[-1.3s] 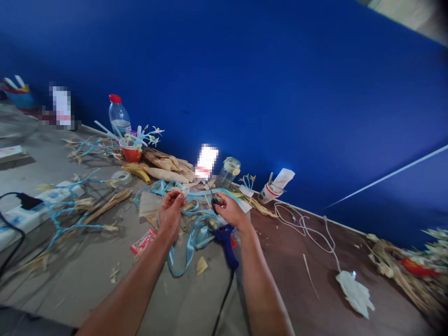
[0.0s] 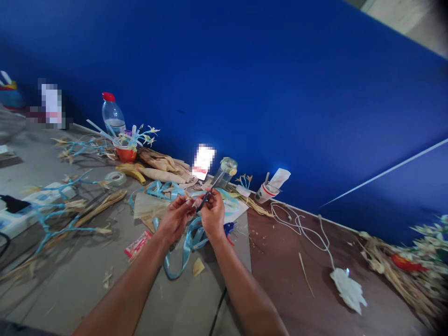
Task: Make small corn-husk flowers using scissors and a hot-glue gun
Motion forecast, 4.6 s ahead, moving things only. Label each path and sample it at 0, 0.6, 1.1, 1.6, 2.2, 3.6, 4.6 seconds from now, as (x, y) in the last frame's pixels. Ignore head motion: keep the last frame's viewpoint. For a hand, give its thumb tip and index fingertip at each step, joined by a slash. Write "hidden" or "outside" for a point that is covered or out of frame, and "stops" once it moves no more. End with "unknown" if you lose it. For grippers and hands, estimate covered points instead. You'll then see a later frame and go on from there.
black-handled scissors: (209, 194) (209, 196) (208, 196) (205, 196) (205, 196) (180, 209) (180, 210)
small corn-husk flower: (194, 201) (196, 201) (187, 194) (192, 200) (193, 200) (176, 191) (177, 191)
left hand: (192, 202)/(188, 200) (196, 203)/(192, 204) (186, 197)/(182, 197) (191, 200)/(186, 200) (193, 200)/(188, 199) (179, 194)/(173, 193) (178, 192)/(173, 192)
right hand: (198, 199)/(206, 190) (200, 198)/(208, 190) (199, 200)/(205, 192) (195, 201)/(204, 190) (197, 202)/(204, 191) (177, 220)/(175, 206) (178, 222)/(176, 208)

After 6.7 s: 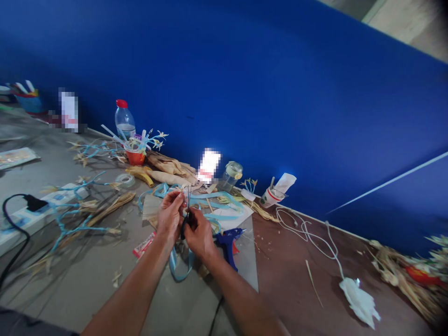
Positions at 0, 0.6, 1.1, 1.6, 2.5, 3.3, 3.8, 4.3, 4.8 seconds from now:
black-handled scissors: (188, 212) (188, 211) (214, 199) (220, 199) (213, 200) (216, 223) (214, 227) stops
small corn-husk flower: (184, 191) (185, 191) (196, 198) (200, 199) (195, 199) (184, 194) stops
left hand: (186, 194)/(180, 195) (188, 194)/(182, 194) (196, 199)/(192, 199) (199, 201)/(195, 201) (196, 200)/(192, 200) (185, 194)/(181, 194) stops
right hand: (185, 224)/(183, 211) (187, 223)/(183, 210) (203, 204)/(211, 195) (212, 201)/(219, 195) (202, 207)/(209, 198) (214, 233)/(209, 224) (211, 235)/(207, 228) stops

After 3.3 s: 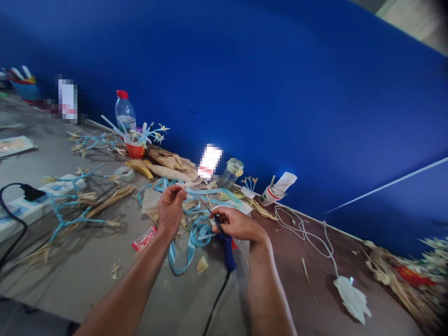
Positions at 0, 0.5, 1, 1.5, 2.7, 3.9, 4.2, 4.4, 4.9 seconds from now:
black-handled scissors: (216, 218) (214, 223) (214, 223) (214, 222) (219, 197) (213, 196) (217, 194) (222, 195) (205, 209)
small corn-husk flower: (184, 189) (186, 189) (186, 188) (186, 188) (196, 194) (202, 197) (200, 197) stops
left hand: (185, 189)/(181, 189) (188, 190)/(184, 190) (188, 190)/(184, 190) (188, 190)/(184, 190) (197, 193)/(192, 194) (200, 196)/(196, 198) (200, 197)/(196, 198) (198, 195)/(194, 196) (198, 194)/(194, 196)
right hand: (213, 229)/(209, 220) (210, 230)/(207, 224) (209, 231)/(206, 225) (210, 230)/(207, 225) (209, 201)/(214, 191) (210, 205)/(210, 190) (213, 202)/(215, 189) (217, 195)/(221, 188) (204, 212)/(205, 210)

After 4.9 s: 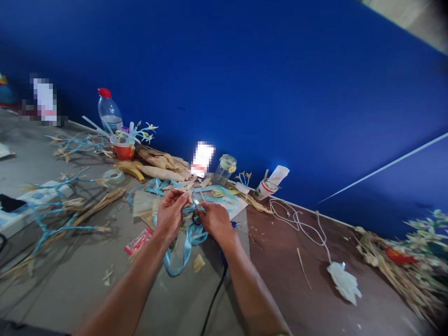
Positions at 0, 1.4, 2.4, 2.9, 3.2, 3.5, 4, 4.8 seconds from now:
black-handled scissors: (199, 208) (197, 220) stops
small corn-husk flower: (190, 195) (195, 194) (201, 204) stops
left hand: (190, 193)/(186, 195) (194, 200)/(191, 196) (202, 208)/(200, 204) (201, 207)/(198, 202) (200, 207)/(196, 202) (200, 208)/(196, 204) (201, 210)/(200, 202) (201, 208)/(200, 205)
right hand: (199, 211)/(200, 209) (205, 198)/(205, 200) (202, 200)/(207, 205) (203, 200)/(207, 203) (206, 199)/(209, 202) (206, 199)/(209, 203) (206, 200)/(208, 205) (204, 200)/(207, 206)

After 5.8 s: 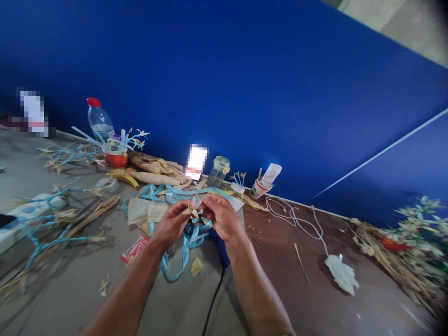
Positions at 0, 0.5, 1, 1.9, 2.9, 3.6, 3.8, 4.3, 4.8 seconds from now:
small corn-husk flower: (193, 209) (186, 202) (188, 202) (186, 203) stops
blue hot-glue gun: (220, 245) (220, 245) (220, 239) (223, 217) (221, 213) stops
left hand: (194, 211)/(193, 208) (188, 206)/(187, 202) stops
right hand: (203, 197)/(204, 205) (214, 219)/(219, 224) (223, 249)/(225, 228) (224, 226)/(218, 222) (218, 226)/(216, 226) unknown

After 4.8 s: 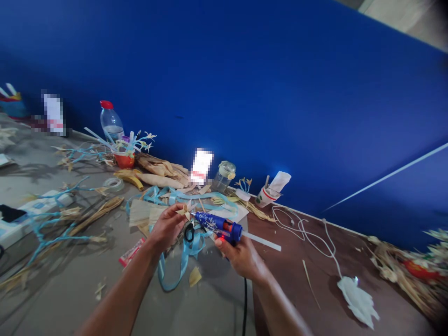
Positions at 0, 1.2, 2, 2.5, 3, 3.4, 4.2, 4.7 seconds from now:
blue hot-glue gun: (220, 227) (223, 226) (221, 227) (221, 228) (221, 228) (221, 229) (215, 235) (216, 234)

